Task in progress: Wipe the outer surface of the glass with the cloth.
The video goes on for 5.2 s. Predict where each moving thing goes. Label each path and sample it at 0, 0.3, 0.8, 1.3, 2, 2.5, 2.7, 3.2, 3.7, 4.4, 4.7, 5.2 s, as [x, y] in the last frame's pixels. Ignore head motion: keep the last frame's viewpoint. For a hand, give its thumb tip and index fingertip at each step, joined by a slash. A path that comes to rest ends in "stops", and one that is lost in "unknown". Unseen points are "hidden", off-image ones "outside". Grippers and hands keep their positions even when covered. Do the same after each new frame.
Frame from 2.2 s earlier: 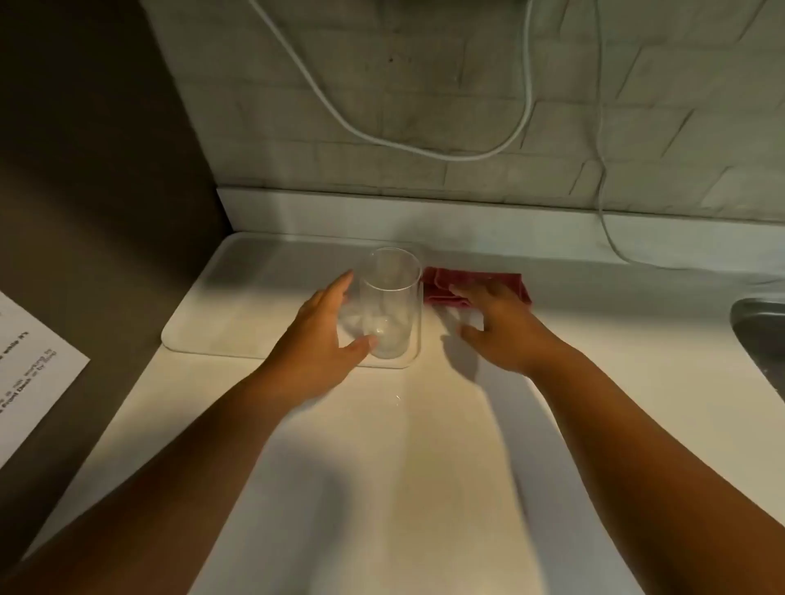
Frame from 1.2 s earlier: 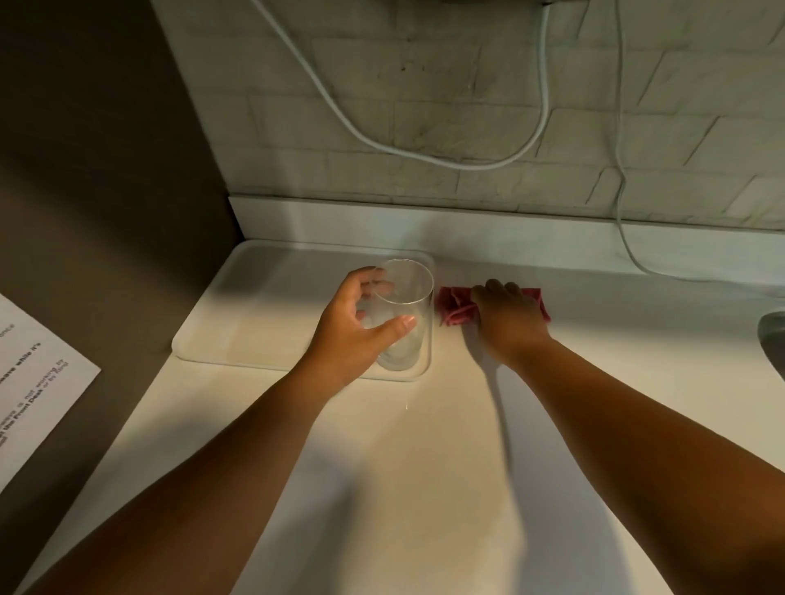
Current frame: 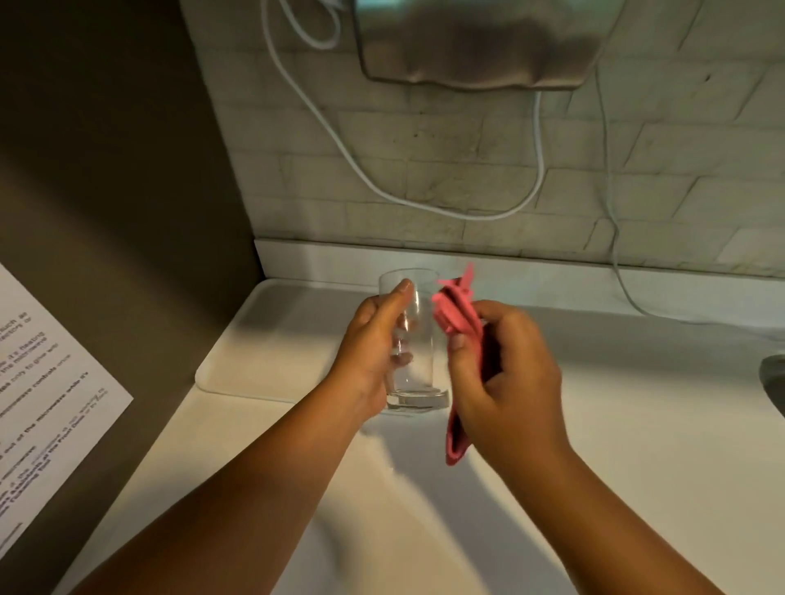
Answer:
clear drinking glass: [415, 341] [407, 348] [401, 347] [400, 344] [403, 353] [392, 339] [398, 345] [394, 341] [403, 340] [400, 346] [409, 348] [399, 338]
pink-red cloth: [464, 350] [421, 334] [420, 317] [422, 328] [418, 326] [407, 329] [415, 322] [406, 324] [430, 337] [415, 330] [430, 330] [476, 339]
left hand: [413, 281]/[416, 305] [405, 287]/[420, 319] [395, 285]/[406, 301] [397, 287]/[406, 303] [398, 290]/[409, 309] [395, 274]/[403, 301] [395, 280]/[408, 300] [398, 278]/[405, 305] [395, 272]/[403, 298] [392, 281]/[403, 300] [397, 282]/[409, 302] [364, 273]/[427, 297]
right hand: [456, 336]/[457, 311] [409, 363]/[408, 306] [415, 307]/[417, 255] [410, 323]/[417, 268] [415, 309]/[417, 257] [398, 351]/[395, 291] [411, 304]/[411, 251] [402, 347]/[402, 290] [435, 282]/[425, 251] [419, 291]/[419, 241] [438, 272]/[433, 234] [490, 288]/[479, 250]

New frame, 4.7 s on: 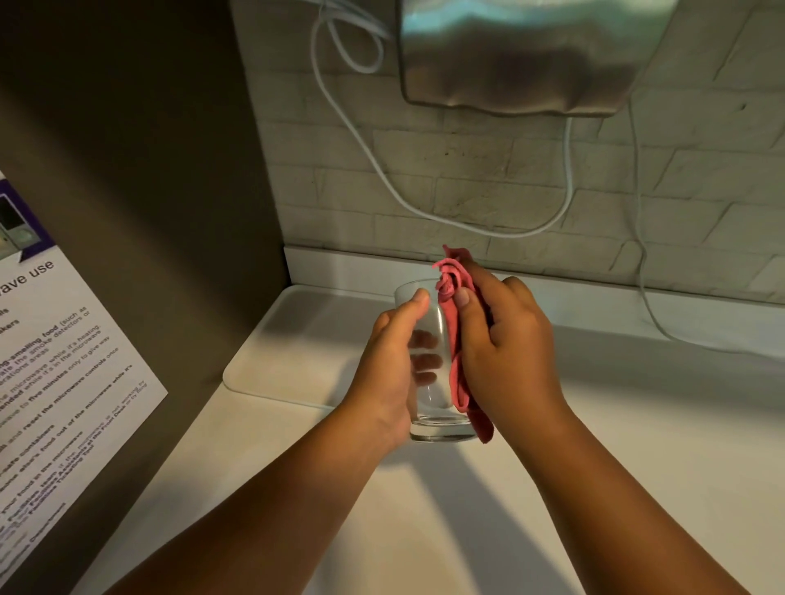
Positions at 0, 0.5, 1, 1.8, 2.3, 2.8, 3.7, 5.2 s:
clear drinking glass: [434, 361] [426, 350] [435, 358] [434, 360] [431, 339] [442, 368] [438, 367] [433, 365]
pink-red cloth: [457, 343] [504, 355] [434, 327] [439, 316] [458, 365] [459, 328] [464, 348] [441, 364]
left hand: [427, 295]/[435, 316] [395, 286]/[455, 312] [425, 298]/[468, 321] [425, 295]/[466, 308] [408, 273]/[458, 307] [436, 288]/[455, 305] [411, 293]/[463, 308] [403, 307]/[440, 310]
right hand: [468, 288]/[464, 251] [519, 307]/[510, 269] [426, 343]/[428, 301] [434, 317]/[431, 277] [455, 343]/[448, 308] [458, 292]/[455, 250] [470, 299]/[462, 267] [433, 392]/[429, 344]

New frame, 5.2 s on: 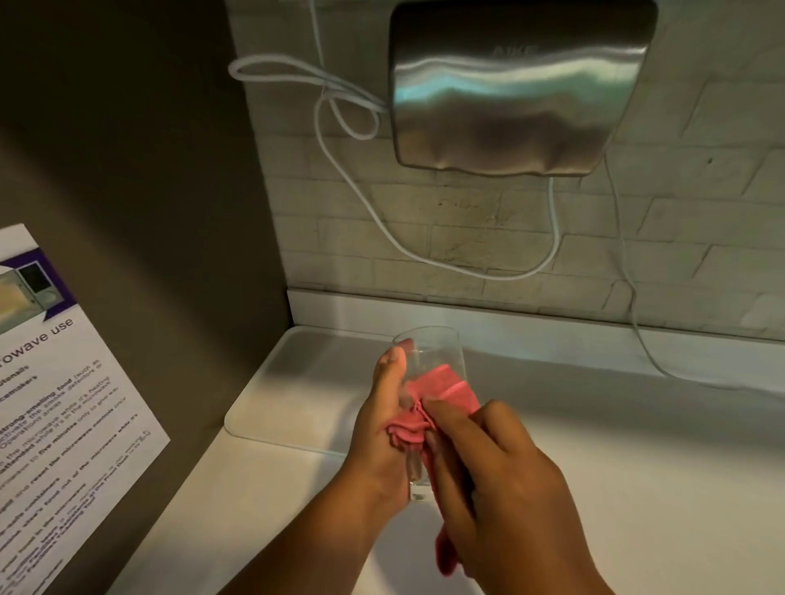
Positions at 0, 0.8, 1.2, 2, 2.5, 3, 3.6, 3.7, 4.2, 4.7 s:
clear drinking glass: [430, 411] [425, 411] [417, 390] [418, 399] [419, 384] [439, 418] [438, 418] [440, 420] [391, 390] [424, 395]
pink-red cloth: [435, 415] [432, 365] [428, 388] [426, 371] [444, 391] [463, 380] [455, 372] [455, 374] [534, 394] [429, 406]
left hand: [400, 354]/[436, 355] [422, 350]/[446, 356] [395, 328]/[419, 342] [406, 339]/[424, 343] [396, 321]/[415, 324] [416, 352]/[429, 344] [414, 350]/[433, 345] [424, 342]/[434, 342] [359, 331]/[409, 353] [411, 335]/[436, 372]
right hand: [429, 443]/[424, 394] [427, 365]/[426, 328] [432, 381]/[424, 346] [424, 359]/[417, 327] [447, 348]/[444, 320] [476, 330]/[470, 310] [467, 327]/[464, 300] [466, 327]/[461, 300] [549, 338]/[536, 327] [429, 428]/[420, 383]

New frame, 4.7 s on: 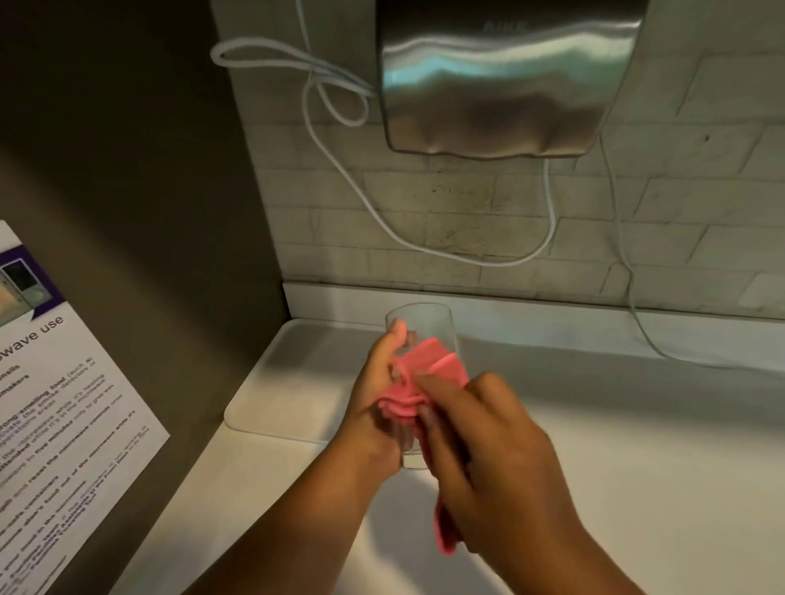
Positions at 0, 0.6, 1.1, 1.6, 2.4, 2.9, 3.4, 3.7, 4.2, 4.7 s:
clear drinking glass: [422, 383] [414, 385] [425, 400] [409, 388] [432, 397] [406, 374] [408, 377] [411, 379] [411, 384] [404, 377]
pink-red cloth: [426, 393] [431, 374] [441, 365] [420, 360] [456, 362] [495, 383] [505, 393] [499, 402] [413, 348] [413, 370]
left hand: [407, 323]/[433, 360] [403, 321]/[412, 335] [407, 332]/[413, 343] [405, 330]/[406, 341] [423, 332]/[419, 339] [375, 314]/[403, 326] [371, 315]/[423, 324] [378, 315]/[423, 316] [388, 317]/[436, 330] [387, 315]/[399, 307]
right hand: [426, 415]/[416, 370] [432, 362]/[425, 324] [451, 316]/[444, 290] [420, 343]/[414, 313] [466, 310]/[459, 294] [517, 318]/[512, 301] [528, 331]/[520, 313] [523, 339]/[517, 318] [410, 359]/[406, 326] [411, 375]/[405, 350]

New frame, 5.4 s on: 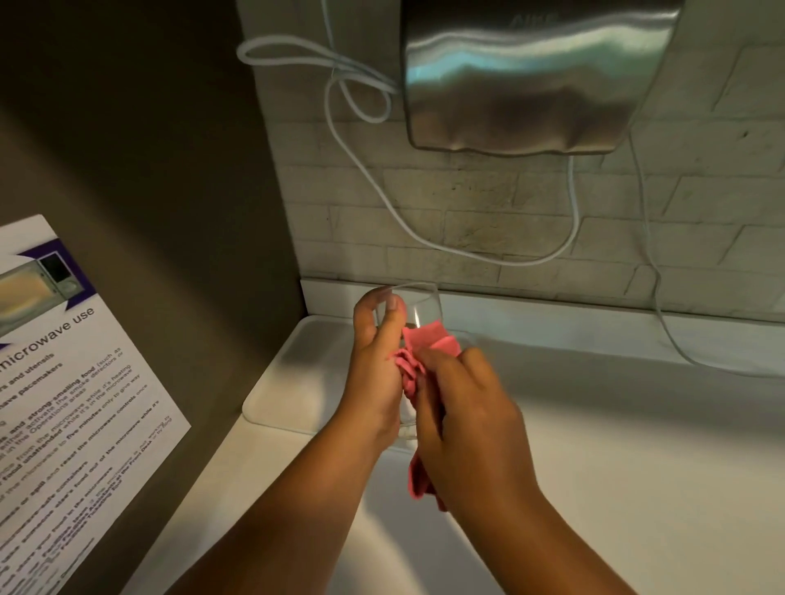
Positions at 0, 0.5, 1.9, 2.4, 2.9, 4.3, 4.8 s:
clear drinking glass: [411, 366] [440, 397] [414, 373] [425, 376] [411, 358] [410, 377] [425, 384]
pink-red cloth: [424, 362] [450, 346] [525, 390] [422, 377] [458, 385] [530, 353] [526, 399]
left hand: [393, 295]/[399, 288] [421, 328]/[427, 314] [390, 306]/[435, 328] [411, 312]/[444, 354] [384, 290]/[419, 313] [374, 313]/[412, 328] [383, 313]/[428, 337]
right hand: [417, 377]/[414, 346] [465, 306]/[456, 285] [539, 331]/[532, 320] [416, 397]/[413, 357] [453, 341]/[445, 326] [548, 282]/[537, 282] [541, 334]/[532, 326]

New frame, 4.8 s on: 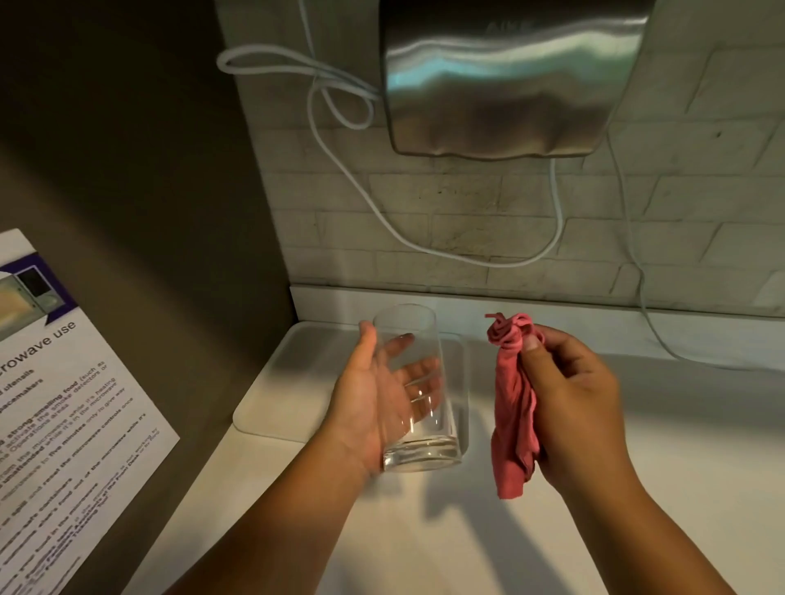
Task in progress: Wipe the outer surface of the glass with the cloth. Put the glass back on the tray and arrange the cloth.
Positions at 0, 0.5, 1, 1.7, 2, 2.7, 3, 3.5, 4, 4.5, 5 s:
clear drinking glass: [415, 388] [417, 385] [417, 377] [407, 366] [423, 400] [429, 389] [432, 400] [432, 392] [429, 398] [462, 415] [462, 415]
pink-red cloth: [514, 400] [428, 386] [465, 395] [455, 405] [430, 343] [447, 348] [488, 373] [563, 443] [569, 456] [566, 440] [559, 396]
left hand: [371, 319]/[417, 341] [384, 319]/[423, 337] [379, 310]/[420, 317] [361, 299]/[412, 306] [394, 337]/[444, 347] [393, 318]/[451, 329] [432, 326]/[465, 319] [430, 372]/[432, 333] [437, 402]/[423, 350] [445, 309]/[434, 306] [563, 351]/[566, 364]
right hand: [526, 335]/[518, 328] [436, 387]/[424, 361] [459, 345]/[452, 331] [453, 369]/[445, 353] [430, 339]/[420, 321] [448, 334]/[442, 318] [499, 314]/[491, 309] [554, 389]/[551, 382] [555, 406]/[552, 397] [552, 395]/[545, 385] [558, 418]/[562, 360]

